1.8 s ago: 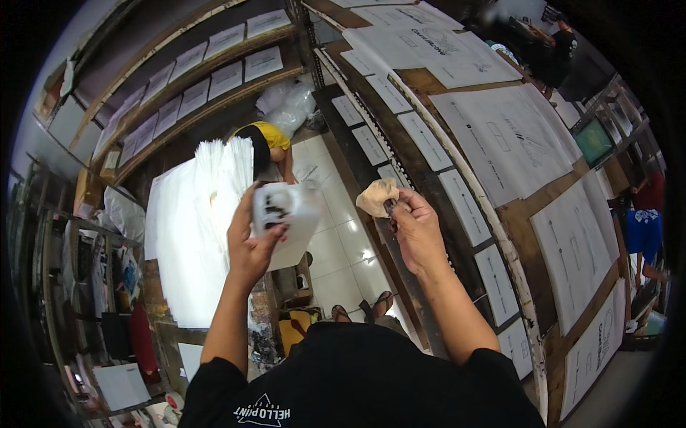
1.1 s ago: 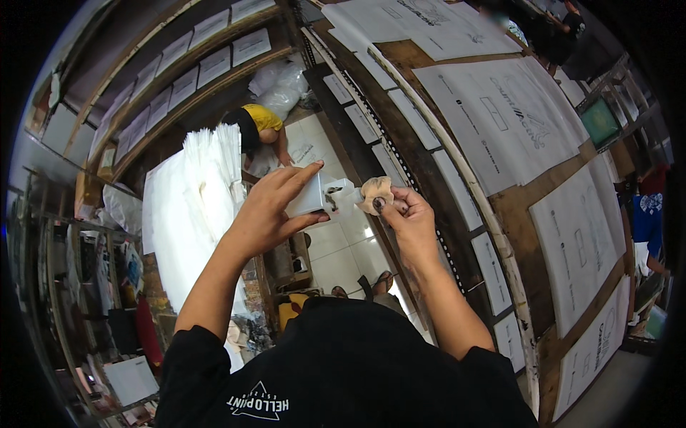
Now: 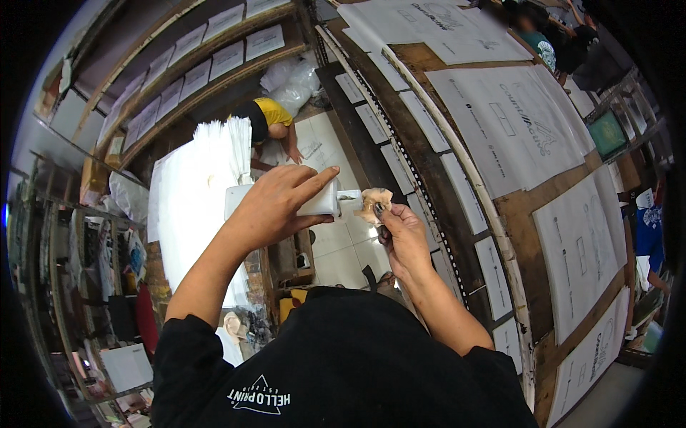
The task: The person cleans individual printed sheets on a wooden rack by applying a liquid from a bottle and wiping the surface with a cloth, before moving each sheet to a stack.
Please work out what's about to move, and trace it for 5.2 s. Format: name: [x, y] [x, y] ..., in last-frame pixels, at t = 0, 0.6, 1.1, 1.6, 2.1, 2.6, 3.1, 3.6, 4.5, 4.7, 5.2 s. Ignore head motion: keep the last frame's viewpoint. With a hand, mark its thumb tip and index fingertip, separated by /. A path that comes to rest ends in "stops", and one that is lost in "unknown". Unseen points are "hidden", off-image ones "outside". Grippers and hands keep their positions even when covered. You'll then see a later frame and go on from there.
white plastic bottle: [309, 199] [295, 230] [226, 239] [228, 240] [231, 236] [231, 236] hidden hidden hidden hidden hidden
stained beige cloth: [374, 205] [355, 219] [362, 232] [393, 244] [478, 261] [548, 242] [520, 109] [450, 77] [466, 109] [473, 122] [497, 173]
left hand: [323, 219]/[337, 169] [303, 248]/[275, 223] [231, 239]/[212, 247] [236, 241]/[203, 255] [370, 269]/[363, 246] [427, 215]/[426, 183] [434, 147]/[438, 92] [418, 124]/[426, 84] [425, 122]/[429, 86] stops
right hand: [379, 209]/[382, 209] [364, 214]/[362, 215] [370, 229]/[371, 229] [404, 244]/[399, 231] [490, 274]/[488, 246] [554, 255]/[566, 236] [521, 118]/[530, 108] [452, 85]/[457, 74] [477, 114]/[476, 112] [485, 129]/[482, 124] [510, 184]/[505, 176]

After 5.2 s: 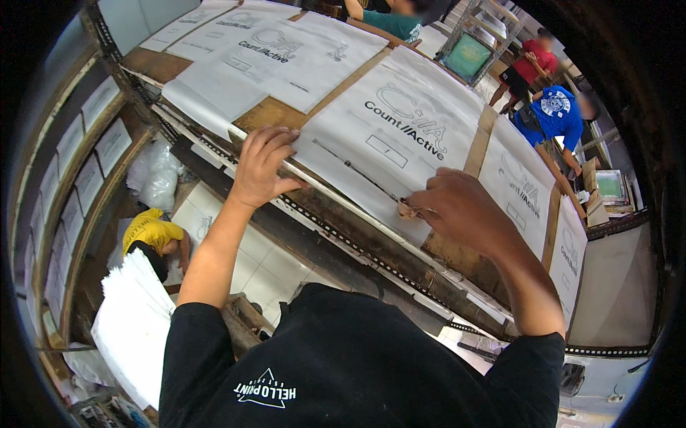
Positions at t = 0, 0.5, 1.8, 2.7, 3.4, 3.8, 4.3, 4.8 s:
stained beige cloth: [408, 209] [367, 146] [395, 197] [331, 136] [311, 135] [324, 155] [399, 213] [436, 239]
right hand: [427, 214]/[418, 207] [383, 144]/[365, 133] [406, 192]/[395, 193] [333, 137]/[337, 120] [321, 134]/[319, 127] [336, 156]/[334, 154] [416, 220]/[415, 215] [454, 239]/[455, 231]

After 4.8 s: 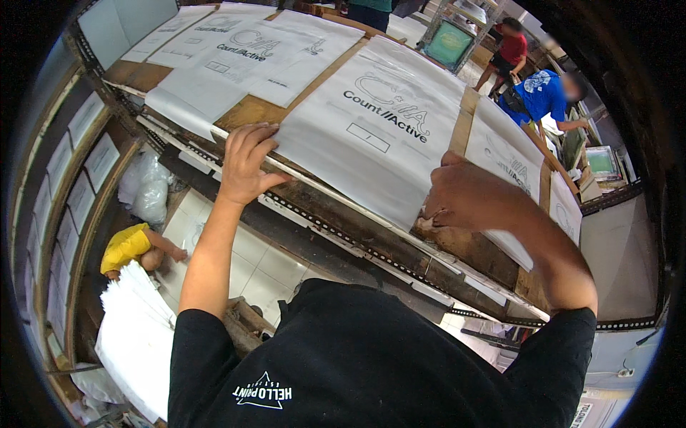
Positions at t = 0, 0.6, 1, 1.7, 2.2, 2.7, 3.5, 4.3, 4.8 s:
stained beige cloth: [426, 223] [398, 166] [493, 231] [507, 312] [511, 336] [514, 338] [513, 305] [415, 186] [300, 103]
white Count//Active printed sheet: [375, 126] [375, 126] [375, 126] [375, 126] [349, 131] [345, 116] [365, 116] [332, 124] [323, 151]
left hand: [294, 177]/[274, 141] [296, 181]/[275, 140] [297, 192]/[269, 140] [304, 119]/[289, 94] [373, 68]/[377, 54] [341, 44]/[337, 37] [279, 105]/[269, 109] [241, 117]/[235, 113] [233, 136]/[234, 116]
right hand: [444, 221]/[444, 213] [407, 155]/[388, 147] [503, 230]/[494, 213] [518, 318]/[513, 304] [532, 334]/[516, 332] [525, 339]/[521, 332] [530, 304]/[521, 293] [435, 183]/[423, 164] [314, 100]/[303, 85]

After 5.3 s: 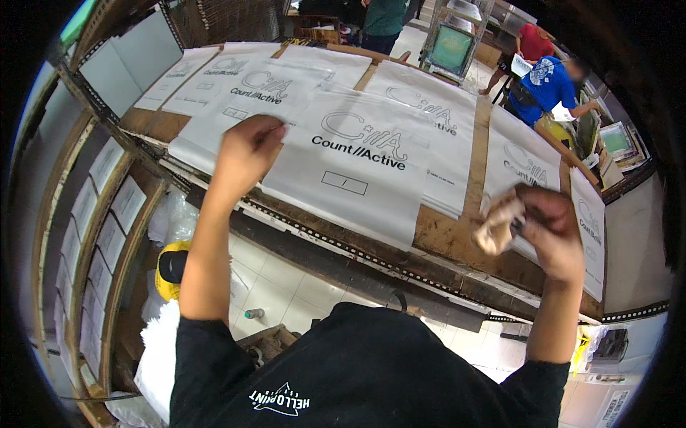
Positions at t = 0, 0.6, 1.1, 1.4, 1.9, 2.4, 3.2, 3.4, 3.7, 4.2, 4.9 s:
stained beige cloth: [497, 226] [524, 317] [512, 309] [496, 311] [493, 323] [511, 315] [526, 313] [524, 311] [517, 293] [338, 164] [333, 184]
white Count//Active printed sheet: [354, 167] [355, 167] [249, 130] [244, 120] stops
white Count//Active printed sheet: [445, 144] [445, 144] [445, 144] [445, 144] [445, 144] [445, 144] [424, 131] [412, 153] [402, 162] [392, 164] [392, 164]
left hand: [285, 129]/[283, 125] [361, 93]/[357, 87] [209, 59]/[208, 56] [242, 60]/[242, 57] [338, 75]/[343, 62] [370, 181]/[381, 172] [365, 168]/[378, 154] [350, 205]/[362, 188] [350, 238]/[349, 216] [346, 243]/[313, 193] [351, 240]/[314, 194]
right hand: [513, 224]/[504, 204] [540, 321]/[531, 305] [528, 313]/[523, 295] [509, 318]/[505, 299] [505, 326]/[499, 314] [523, 321]/[522, 302] [537, 321]/[536, 299] [536, 318]/[532, 298] [531, 298]/[523, 279] [349, 165]/[346, 151] [342, 188]/[341, 181]

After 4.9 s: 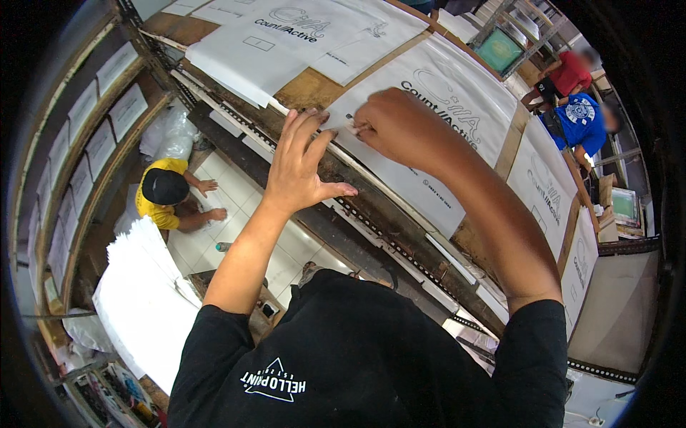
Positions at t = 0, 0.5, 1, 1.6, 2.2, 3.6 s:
stained beige cloth: [357, 127] [411, 179] [439, 149] [370, 114] [321, 107] [420, 184]
right hand: [366, 135]/[366, 127] [424, 192]/[422, 184] [445, 141]/[434, 132] [366, 99]/[361, 92] [335, 106]/[335, 102] [436, 196]/[426, 192]

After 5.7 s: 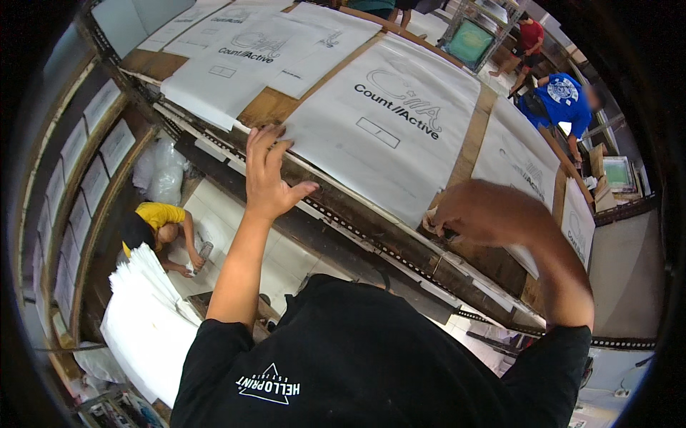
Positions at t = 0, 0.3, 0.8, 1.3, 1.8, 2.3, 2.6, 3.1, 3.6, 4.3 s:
stained beige cloth: [434, 221] [458, 177] [495, 167] [455, 157] [452, 163] [464, 164] [473, 171] [481, 192] [493, 206] [495, 214]
white Count//Active printed sheet: [387, 122] [387, 122] [387, 120] [370, 125] [352, 132] [354, 132] [351, 133] [339, 141] [334, 154] [334, 156]
left hand: [318, 181]/[288, 140] [299, 165]/[291, 146] [300, 131]/[296, 129] [273, 143]/[272, 135] [245, 180]/[239, 163] [302, 194]/[317, 184] [305, 197]/[311, 192] [290, 214]/[294, 214] [290, 230]/[280, 213] [280, 231]/[245, 200]
right hand: [455, 222]/[441, 219] [479, 175]/[459, 163] [508, 170]/[494, 149] [476, 161]/[457, 139] [472, 165]/[454, 142] [487, 169]/[471, 147] [495, 179]/[481, 154] [504, 196]/[492, 176] [512, 211]/[503, 191] [514, 215]/[510, 202]

